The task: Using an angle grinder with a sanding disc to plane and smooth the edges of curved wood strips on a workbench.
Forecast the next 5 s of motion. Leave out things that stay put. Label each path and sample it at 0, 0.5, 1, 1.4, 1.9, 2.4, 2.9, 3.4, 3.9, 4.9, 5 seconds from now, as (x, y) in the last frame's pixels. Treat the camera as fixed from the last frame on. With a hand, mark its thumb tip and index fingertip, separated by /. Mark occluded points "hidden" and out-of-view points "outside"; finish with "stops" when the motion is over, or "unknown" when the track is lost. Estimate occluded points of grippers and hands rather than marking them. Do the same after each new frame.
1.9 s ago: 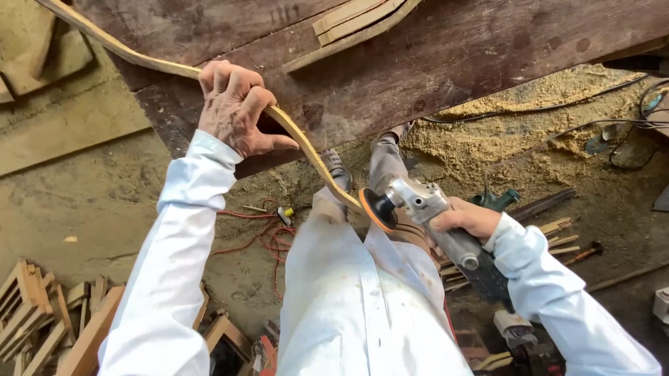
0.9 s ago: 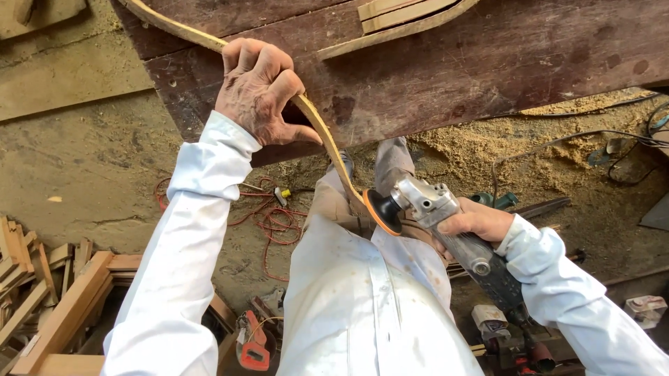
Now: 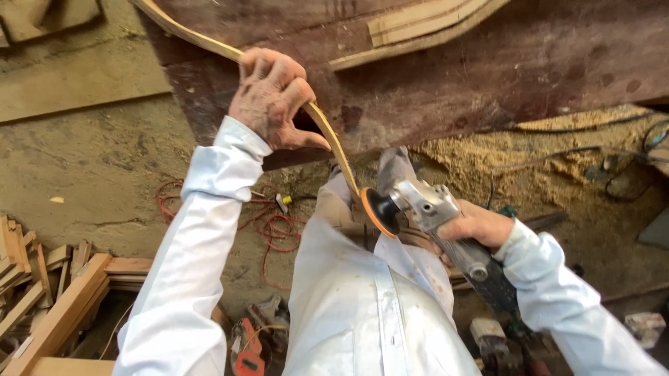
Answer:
angle grinder with orange sanding disc: (452, 232) (542, 294) (558, 285) (506, 285) (358, 221) (349, 206) (422, 192) (486, 175) (468, 165) (339, 206) (363, 199)
curved wood strip: (251, 61) (229, 110) (298, 124) (290, 134) (279, 144) (279, 146) (288, 147) (297, 148) (296, 147) (280, 146) (281, 145)
left hand: (331, 152)/(303, 98) (222, 119)/(212, 104) (336, 118)/(346, 120) (246, 150)/(246, 133) (243, 153)/(239, 137) (245, 153)/(243, 136) (244, 155)/(247, 139) (245, 155)/(247, 139) (242, 151)/(246, 139) (247, 153)/(246, 134) (244, 157)/(247, 137)
right hand: (440, 234)/(424, 226) (544, 303)/(512, 280) (558, 297)/(534, 264) (497, 285)/(493, 256) (329, 254)/(378, 220) (319, 237)/(360, 214) (385, 212)/(402, 195) (442, 189)/(475, 180) (421, 183)/(451, 176) (321, 242)/(353, 220) (337, 237)/(375, 213)

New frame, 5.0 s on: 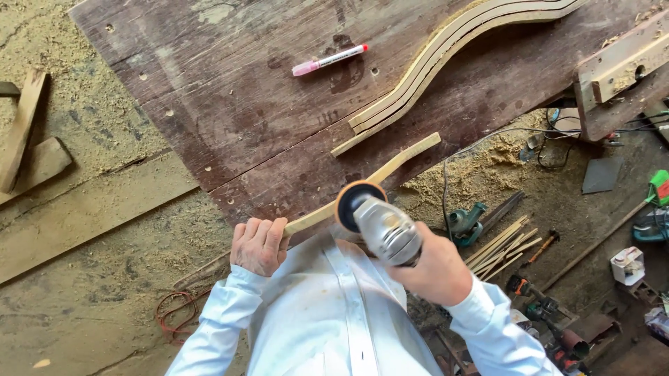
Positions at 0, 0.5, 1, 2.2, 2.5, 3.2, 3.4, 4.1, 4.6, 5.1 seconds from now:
angle grinder with orange sanding disc: (389, 234) (446, 194) (472, 177) (558, 184) (541, 232) (516, 245) (520, 251) (474, 258) (396, 256) (377, 231)
curved wood strip: (314, 217) (322, 214) (328, 214) (58, 185) (288, 183) (331, 158) (331, 158) (326, 196) (327, 206) (320, 212)
left hand: (289, 236)/(284, 221) (287, 233)/(286, 221) (287, 233)/(288, 221) (160, 196)/(146, 198) (318, 175)/(317, 166) (362, 168)/(371, 170) (308, 200)/(300, 177) (259, 225)/(257, 213) (276, 233)/(271, 215) (275, 233)/(273, 218)
right hand: (383, 268)/(401, 241) (433, 216)/(442, 203) (448, 197)/(471, 183) (529, 199)/(542, 197) (514, 240)/(524, 238) (490, 256)/(499, 248) (492, 260)/(504, 251) (446, 275)/(461, 262) (382, 289)/(404, 255) (370, 260)/(386, 238)

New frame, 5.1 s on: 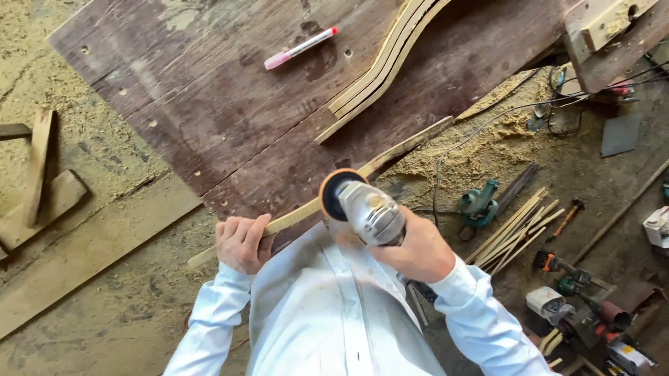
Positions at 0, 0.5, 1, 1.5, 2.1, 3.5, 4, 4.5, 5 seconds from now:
angle grinder with orange sanding disc: (372, 216) (411, 184) (429, 177) (470, 161) (463, 165) (433, 169) (531, 185) (533, 228) (533, 240)
curved wood strip: (317, 206) (328, 198) (329, 196) (331, 194) (332, 194) (329, 192) (308, 138) (226, 4) (226, 4)
curved wood strip: (410, 44) (410, 44) (410, 44) (410, 44) (410, 44) (410, 44) (410, 44) (410, 44) (371, 97)
left hand: (273, 232)/(269, 217) (272, 231)/(270, 218) (274, 232)/(271, 217) (274, 237)/(271, 219) (275, 235)/(269, 220) (272, 230)/(272, 216) (236, 207)/(229, 202) (258, 75)/(241, 94) (261, 205)/(253, 198)
right hand: (368, 246)/(383, 222) (399, 207)/(414, 193) (413, 195)/(434, 182) (442, 180)/(464, 171) (433, 188)/(458, 177) (417, 191)/(437, 174) (505, 199)/(511, 191) (511, 237)/(514, 243) (508, 246)/(512, 247)

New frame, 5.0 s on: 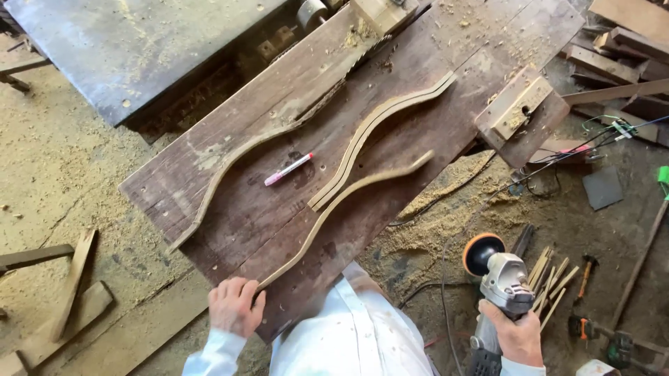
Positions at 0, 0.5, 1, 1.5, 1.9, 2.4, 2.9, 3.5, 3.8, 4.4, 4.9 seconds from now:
angle grinder with orange sanding disc: (504, 295) (473, 294) (393, 290) (381, 269) (374, 280) (382, 277) (375, 272) (391, 255) (420, 229) (442, 207) (432, 202)
curved wood strip: (343, 194) (303, 243) (307, 270) (311, 263) (314, 252) (320, 239) (321, 237) (327, 224) (332, 221) (338, 218) (337, 217)
left hand: (267, 287)/(260, 282) (274, 277)/(284, 262) (290, 290)/(279, 272) (291, 289)/(284, 278) (290, 289)/(284, 278) (290, 288)/(283, 277) (289, 289)/(282, 276) stops
right hand: (483, 302)/(490, 304) (453, 307)/(461, 298) (381, 320)/(396, 291) (371, 298)/(392, 282) (373, 303)/(390, 287) (380, 302)/(396, 284) (378, 299)/(389, 277) (394, 278)/(394, 256) (413, 250)/(410, 243) (432, 223)/(441, 214) (425, 220)/(431, 208)

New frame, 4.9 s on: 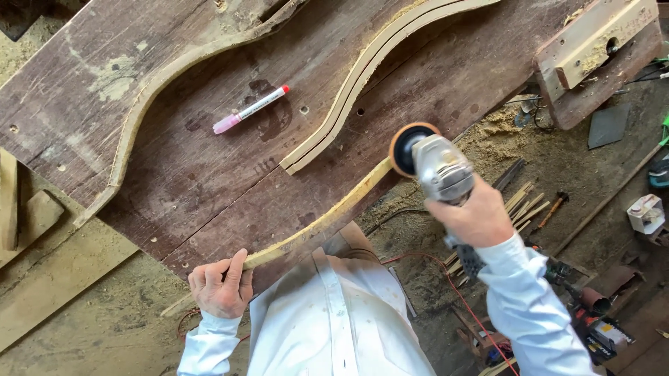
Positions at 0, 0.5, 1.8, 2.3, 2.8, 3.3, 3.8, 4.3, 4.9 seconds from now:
angle grinder with orange sanding disc: (443, 178) (409, 208) (431, 187) (373, 232) (392, 224) (469, 175) (473, 258) (485, 287) (488, 277)
curved wood strip: (310, 229) (310, 230) (311, 230) (307, 231) (307, 230) (316, 226) (144, 211) (286, 204) (290, 178)
left hand: (252, 269)/(241, 251) (250, 269)/(240, 251) (249, 268)/(241, 251) (251, 267)/(242, 250) (251, 267)/(241, 250) (250, 268)/(243, 252) (204, 277)/(194, 283) (327, 173)/(338, 176) (347, 178)/(361, 183)
right hand: (429, 203)/(439, 183) (401, 243)/(402, 218) (416, 210)/(423, 197) (374, 266)/(380, 233) (388, 259)/(388, 229) (450, 195)/(462, 192) (449, 277)/(458, 259) (459, 297)/(471, 283) (461, 288)/(475, 272)

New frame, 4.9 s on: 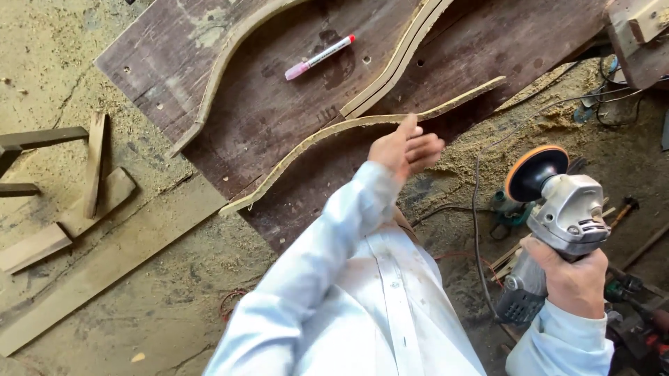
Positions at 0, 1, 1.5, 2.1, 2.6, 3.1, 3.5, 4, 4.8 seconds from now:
angle grinder with orange sanding disc: (559, 228) (511, 257) (475, 252) (424, 199) (468, 171) (420, 184) (464, 166) (522, 150) (534, 164)
curved wood strip: (355, 123) (345, 141) (348, 194) (351, 191) (356, 191) (352, 192) (356, 191) stops
left hand: (412, 119)/(422, 132) (285, 178)/(290, 166) (298, 228)/(286, 202) (299, 224)/(289, 215) (295, 225)/(288, 219) (294, 226)/(287, 219) (292, 225)/(288, 220) (292, 225)/(287, 220) (293, 223)/(288, 210)
right hand: (527, 239)/(544, 226) (482, 270)/(492, 259) (444, 269)/(462, 253) (407, 228)/(415, 205) (442, 195)/(463, 181) (412, 213)/(420, 193) (444, 188)/(464, 172) (488, 172)/(513, 165) (501, 184)/(518, 176)

